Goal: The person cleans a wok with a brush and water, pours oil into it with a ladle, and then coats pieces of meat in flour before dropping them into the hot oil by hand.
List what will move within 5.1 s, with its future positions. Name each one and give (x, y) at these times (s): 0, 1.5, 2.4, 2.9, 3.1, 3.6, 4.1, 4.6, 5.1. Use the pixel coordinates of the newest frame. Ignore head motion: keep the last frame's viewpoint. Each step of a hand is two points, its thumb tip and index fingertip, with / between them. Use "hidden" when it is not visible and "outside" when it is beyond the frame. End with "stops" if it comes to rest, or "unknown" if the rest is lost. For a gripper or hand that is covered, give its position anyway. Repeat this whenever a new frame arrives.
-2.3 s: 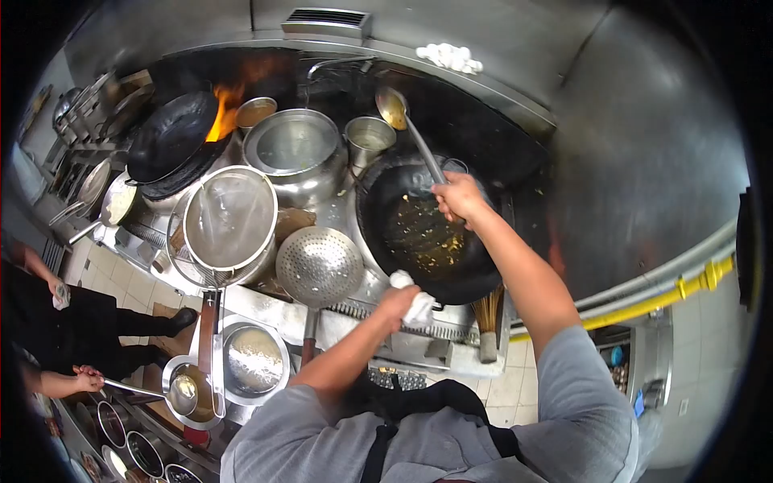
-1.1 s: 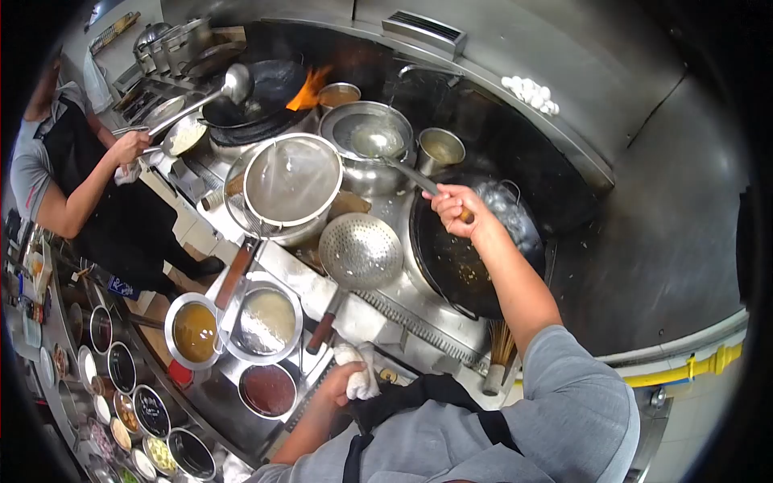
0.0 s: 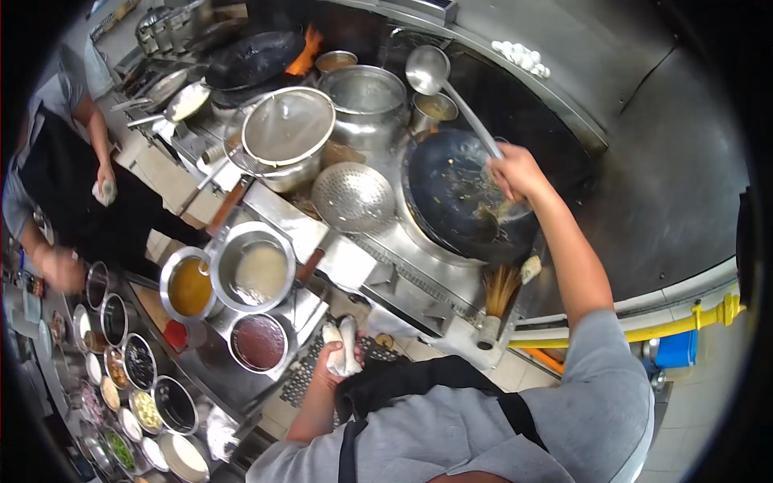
long steel ladle: (428, 70) (479, 204) (475, 199) (465, 178) (466, 201) (453, 180) (374, 161) (372, 160) (384, 156)
bamboo wok brush: (496, 302) (496, 302) (506, 182) (522, 215) (511, 206) (526, 212) (507, 170) (472, 185) (469, 163)
white cloth: (343, 347) (469, 285) (443, 244) (415, 232) (398, 243) (366, 274) (357, 253) (366, 254) (394, 240)
left hand: (338, 344)/(364, 333) (475, 258)/(495, 274) (445, 226)/(465, 241) (429, 242)/(414, 236) (406, 250)/(392, 231) (377, 277)/(376, 270) (365, 254)/(358, 253) (371, 256)/(356, 242) (410, 243)/(404, 240)
right hand: (490, 166)/(488, 160) (506, 292)/(494, 296) (522, 199)/(525, 195) (545, 223)/(545, 218) (528, 225)/(530, 218) (547, 230)/(548, 228) (516, 193)/(521, 187) (488, 203)/(490, 195) (475, 184)/(481, 184)

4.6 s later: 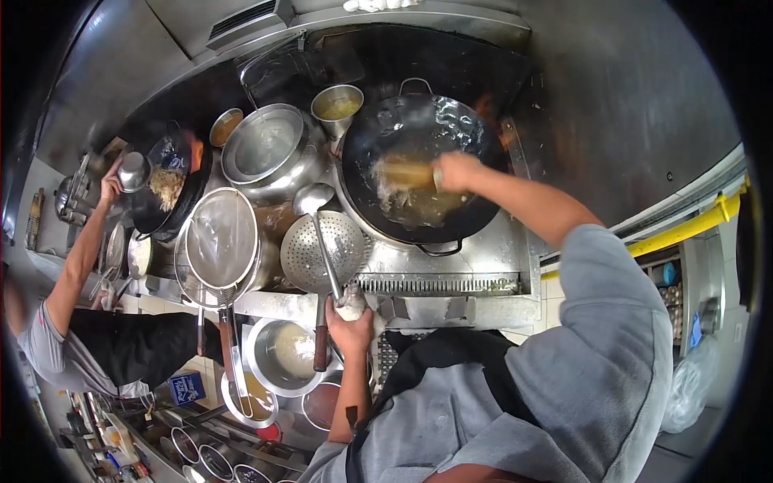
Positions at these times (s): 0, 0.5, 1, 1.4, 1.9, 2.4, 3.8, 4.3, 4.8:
black wok: (424, 169) (424, 169) (424, 169) (427, 161) (422, 168) (417, 171) (426, 166) (423, 178) (418, 198)
bamboo wok brush: (413, 175) (395, 156) (458, 216) (430, 221) (404, 198) (402, 190) (441, 227) (447, 238) (524, 147)
white cloth: (356, 308) (362, 313) (396, 305) (437, 250) (440, 252) (441, 254) (440, 258) (422, 267) (394, 301)
left hand: (361, 308)/(342, 301) (378, 306)/(372, 304) (388, 291)/(403, 286) (432, 234)/(441, 235) (442, 234)/(448, 236) (436, 240)/(439, 245) (431, 240)/(437, 241) (415, 245)/(421, 250) (394, 282)/(391, 281)
right hand: (441, 183)/(438, 171) (416, 173)/(422, 166) (499, 213)/(481, 200) (470, 233)/(458, 213) (435, 213)/(435, 196) (427, 210)/(428, 201) (483, 239)/(467, 219) (493, 248)/(490, 234) (556, 171)/(556, 165)

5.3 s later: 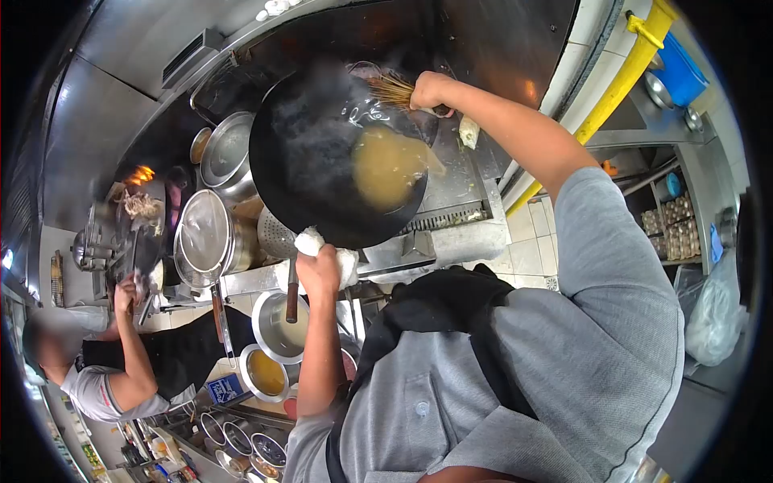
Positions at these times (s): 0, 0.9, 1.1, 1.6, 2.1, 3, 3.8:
black wok: (339, 157) (363, 151) (335, 150) (358, 129) (354, 129) (359, 140) (356, 130)
bamboo wok brush: (396, 93) (446, 138) (433, 109) outside (391, 47) (418, 17) (410, 35)
white cloth: (333, 256) (302, 265) (300, 253) (360, 202) (357, 202) (371, 223) (374, 198)
left hand: (326, 247)/(325, 243) (315, 266)/(288, 244) (300, 244)/(298, 239) (351, 186)/(360, 191) (351, 184)/(361, 190) (361, 206)/(372, 213) (363, 182)/(374, 188)
right hand: (415, 104)/(429, 101) (450, 160)/(456, 145) (446, 137)/(459, 123) (372, 22)/(373, 4) (395, 67)/(402, 66) (428, 36)/(432, 26) (413, 63)/(418, 58)

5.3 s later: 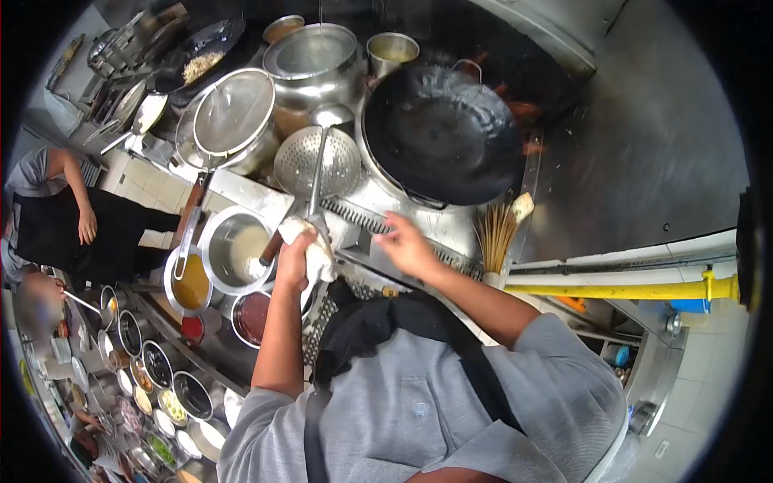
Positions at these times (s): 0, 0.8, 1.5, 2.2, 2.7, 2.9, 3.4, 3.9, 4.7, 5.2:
long steel ladle: (331, 118) (301, 106) (295, 53) (334, 90) (346, 126) (336, 87) (314, 122) (323, 125) stops
bamboo wok brush: (494, 244) (494, 244) (494, 244) (494, 244) (494, 244) (494, 244) (494, 244) (495, 239) (515, 232) (524, 229)
white cloth: (312, 251) (260, 234) (286, 232) (299, 199) (294, 218) (280, 231) (262, 236) (237, 240) (318, 241) (311, 252)
perforated steel skimmer: (318, 164) (318, 164) (318, 164) (325, 138) (311, 125) (308, 145) (320, 163) stops
left hand: (310, 231)/(321, 228) (251, 216)/(255, 217) (284, 210)/(290, 218) (304, 179)/(311, 189) (299, 204)/(305, 205) (278, 214)/(293, 218) (260, 218)/(278, 226) (241, 227)/(245, 206) (339, 229)/(343, 211) (329, 236)/(335, 223)
right hand: (377, 238)/(386, 213) (310, 209)/(317, 211) (336, 80)/(337, 85) (378, 176)/(383, 182) (410, 259)/(414, 231) (395, 248)/(406, 216) (310, 219)/(324, 201) (483, 279)/(495, 273) (514, 266)/(521, 263) (522, 257)/(526, 261)

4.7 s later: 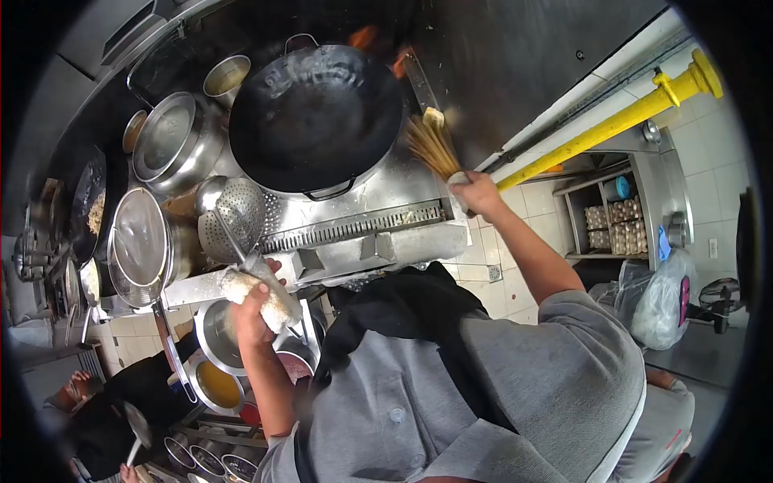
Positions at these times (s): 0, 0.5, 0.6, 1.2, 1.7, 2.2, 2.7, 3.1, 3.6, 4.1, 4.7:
bamboo wok brush: (440, 153) (445, 145) (449, 157) (331, 20) (313, 157) (355, 20) (269, 131) (444, 57) (417, 191) stops
white cloth: (263, 298) (267, 309) (261, 317) (325, 246) (345, 198) (338, 201) (338, 202) (286, 256) (274, 263) stops
left hand: (263, 285)/(262, 261) (262, 294)/(265, 274) (258, 303)/(263, 283) (302, 231)/(318, 225) (326, 183)/(334, 187) (323, 183)/(333, 186) (326, 183)/(333, 188) (285, 246)/(278, 245) (287, 274)/(254, 258) (367, 398)/(346, 396) (407, 432)/(393, 432)
right hand: (455, 188)/(462, 180) (457, 176)/(465, 175) (467, 186)/(471, 186) (341, 48)/(348, 37) (343, 140)/(330, 134) (345, 61)/(362, 43) (302, 141)/(294, 124) (442, 113)/(462, 85) (411, 275)/(397, 263) (419, 291)/(399, 260) (265, 304)/(271, 306)

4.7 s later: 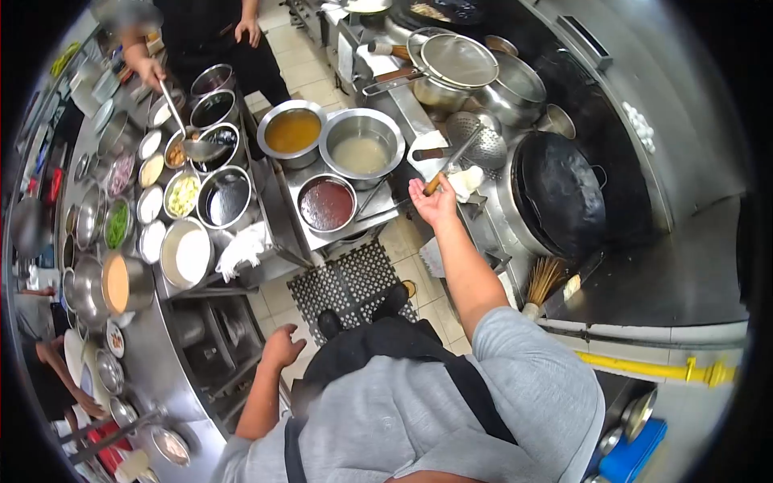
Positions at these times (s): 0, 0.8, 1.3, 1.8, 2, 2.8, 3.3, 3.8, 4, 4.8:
long steel ladle: (488, 123) (541, 78) (547, 111) (528, 83) (483, 66) (453, 73) (475, 80) (520, 119) (548, 149) (577, 202)
fine mesh strainer with steel handle: (459, 60) (459, 60) (459, 56) (478, 28) (483, 16) (472, 24) (470, 26) (471, 59) stops
left hand: (304, 342)/(294, 327) (406, 70)/(397, 61) (432, 74)/(436, 79) (445, 45)/(444, 51) (453, 35)/(456, 43) (425, 48)/(430, 47) (425, 52)/(432, 52) (425, 88)/(429, 91) (415, 69)/(427, 94) (376, 110)/(392, 132)
right hand: (440, 173)/(424, 180) (530, 198)/(530, 194) (532, 174)/(535, 171) (528, 143)/(528, 142) (508, 122)/(509, 125) (508, 96)/(502, 99) (536, 118)/(528, 119) (572, 177)/(561, 172) (588, 214)/(577, 206) (575, 262)/(578, 255)

